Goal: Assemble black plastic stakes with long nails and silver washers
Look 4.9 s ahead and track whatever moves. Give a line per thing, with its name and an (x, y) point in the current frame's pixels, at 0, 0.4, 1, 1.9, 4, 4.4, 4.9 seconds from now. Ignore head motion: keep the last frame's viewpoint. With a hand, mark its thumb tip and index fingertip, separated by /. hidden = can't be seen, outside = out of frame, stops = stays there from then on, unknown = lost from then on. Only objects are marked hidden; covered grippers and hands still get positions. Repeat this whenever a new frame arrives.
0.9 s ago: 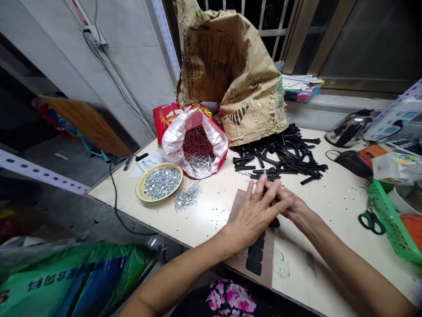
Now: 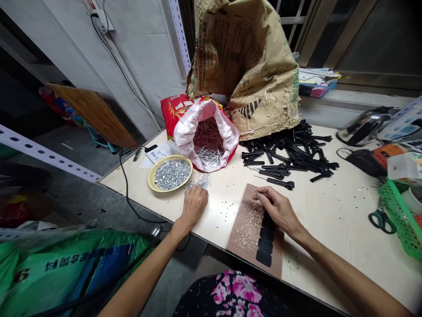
black plastic stake with nail: (273, 213) (268, 212) (287, 211) (296, 215) hidden (332, 233) (332, 233)
left hand: (207, 194)/(208, 198) (230, 186)/(228, 188) (242, 188)/(240, 186) (266, 196)/(265, 192) unknown
right hand: (261, 196)/(256, 193) (243, 195)/(236, 189) (254, 195)/(250, 192) (279, 201)/(275, 200) (306, 213)/(304, 215) (264, 178)/(264, 179) (264, 174)/(260, 173)

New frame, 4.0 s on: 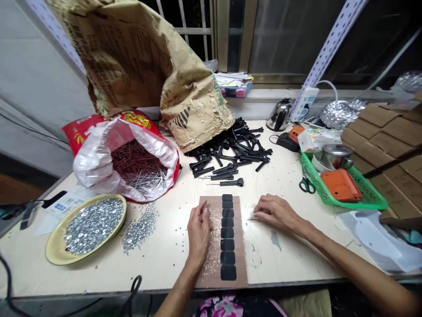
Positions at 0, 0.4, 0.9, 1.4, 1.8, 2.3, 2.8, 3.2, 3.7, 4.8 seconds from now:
black plastic stake with nail: (231, 183) (235, 183) (232, 184) (210, 207) (214, 206) (221, 203) (235, 206) (257, 208) (262, 202) (281, 199)
right hand: (254, 210)/(255, 211) (216, 187)/(217, 187) (212, 184)/(210, 184) (182, 211)/(176, 208) (183, 210)/(180, 208) (190, 207)/(194, 207) (207, 207)/(206, 205) (235, 215)/(235, 218) (234, 209)/(235, 217) (225, 184)/(226, 185)

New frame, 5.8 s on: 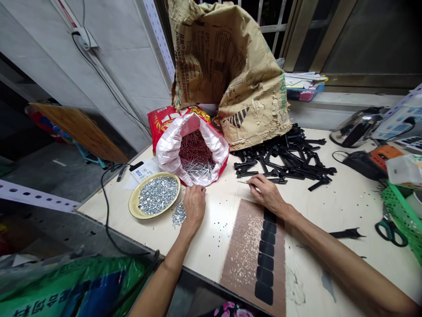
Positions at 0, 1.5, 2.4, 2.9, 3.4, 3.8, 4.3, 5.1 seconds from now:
black plastic stake with nail: (272, 182) (280, 215) (289, 224) (308, 251) (313, 242) (315, 249) (354, 249) (354, 249)
left hand: (206, 189)/(207, 191) (239, 197)/(236, 192) (251, 204)/(248, 199) (248, 211)/(242, 198) (250, 211)/(244, 199) (249, 211)/(243, 199) (246, 211)/(241, 200) (202, 206)/(204, 207)
right hand: (252, 186)/(246, 184) (248, 203)/(247, 202) (258, 209)/(254, 207) (281, 241)/(276, 243) (284, 247)/(285, 251) (283, 249)/(281, 252) (292, 202)/(292, 205) (265, 181)/(263, 180)

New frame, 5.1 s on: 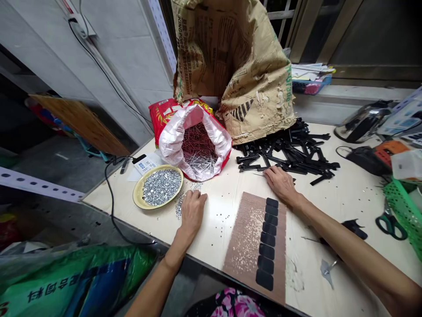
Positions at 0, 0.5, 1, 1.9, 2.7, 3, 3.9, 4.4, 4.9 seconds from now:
black plastic stake with nail: (281, 178) (267, 204) (275, 205) (284, 209) (306, 224) (322, 230) (328, 222) (327, 244) (348, 255)
left hand: (205, 198)/(206, 199) (224, 191)/(225, 190) (232, 191)/(230, 188) (243, 200)/(240, 201) (263, 211)/(258, 212) (268, 208)/(267, 204) (253, 213)/(255, 201) (255, 213)/(257, 201) (253, 214)/(254, 199)
right hand: (266, 175)/(265, 174) (242, 196)/(238, 194) (245, 196)/(242, 195) (255, 204)/(252, 203) (272, 213)/(268, 212) (288, 216)/(282, 214) (285, 227)/(288, 223) (282, 238)/(280, 241) (314, 216)/(313, 215)

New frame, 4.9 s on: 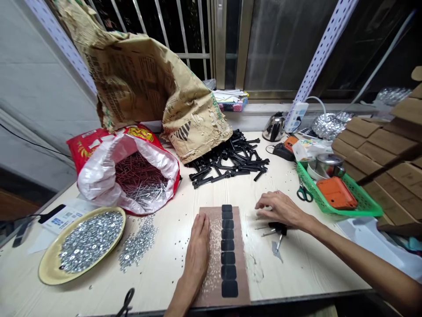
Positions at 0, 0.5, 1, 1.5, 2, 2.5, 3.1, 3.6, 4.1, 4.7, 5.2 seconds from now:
black plastic stake with nail: (239, 173) (223, 181) (233, 184) (222, 201) (220, 215) (224, 217) (229, 216) (232, 213) (235, 218) (238, 223) (241, 224)
left hand: (210, 231)/(209, 214) (157, 244)/(161, 235) (155, 233)/(158, 233) (169, 222)/(170, 223) (176, 222)/(175, 222) (181, 221)/(177, 216) (189, 219)/(189, 213) (193, 219)/(193, 215) (196, 220)/(196, 217) (201, 222)/(200, 219) (205, 222)/(203, 219)
right hand: (256, 211)/(256, 210) (212, 187)/(211, 184) (218, 187)/(219, 187) (201, 204)/(198, 202) (192, 220)/(187, 218) (197, 220)/(191, 218) (200, 219)/(197, 218) (205, 219)/(203, 217) (206, 221)/(206, 220) (211, 224)/(208, 223) (214, 223)/(214, 224)

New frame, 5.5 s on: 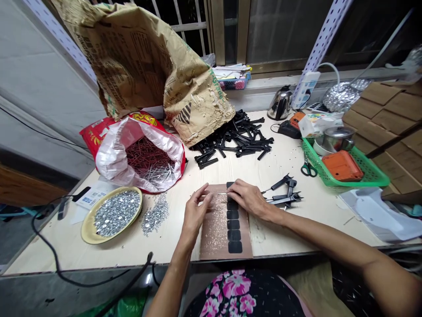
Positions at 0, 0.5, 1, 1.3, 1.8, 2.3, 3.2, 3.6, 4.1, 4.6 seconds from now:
black plastic stake with nail: (249, 196) (258, 196) (258, 211) (262, 209) (290, 205) hidden hidden hidden hidden hidden
left hand: (212, 195)/(208, 185) (218, 206)/(216, 193) (216, 206)/(215, 191) (216, 206)/(215, 192) (213, 207)/(211, 192) (194, 212)/(195, 199) (188, 170)/(190, 171) (191, 171)/(189, 172) (193, 171)/(191, 167) (197, 171)/(198, 169)
right hand: (230, 193)/(228, 194) (242, 202)/(242, 207) (241, 208)/(242, 213) (243, 219)/(245, 223) (275, 206)/(275, 208) (211, 163)/(211, 163) (204, 159)/(202, 159) (206, 156)/(203, 158) (216, 151)/(216, 149) (196, 178)/(191, 176)

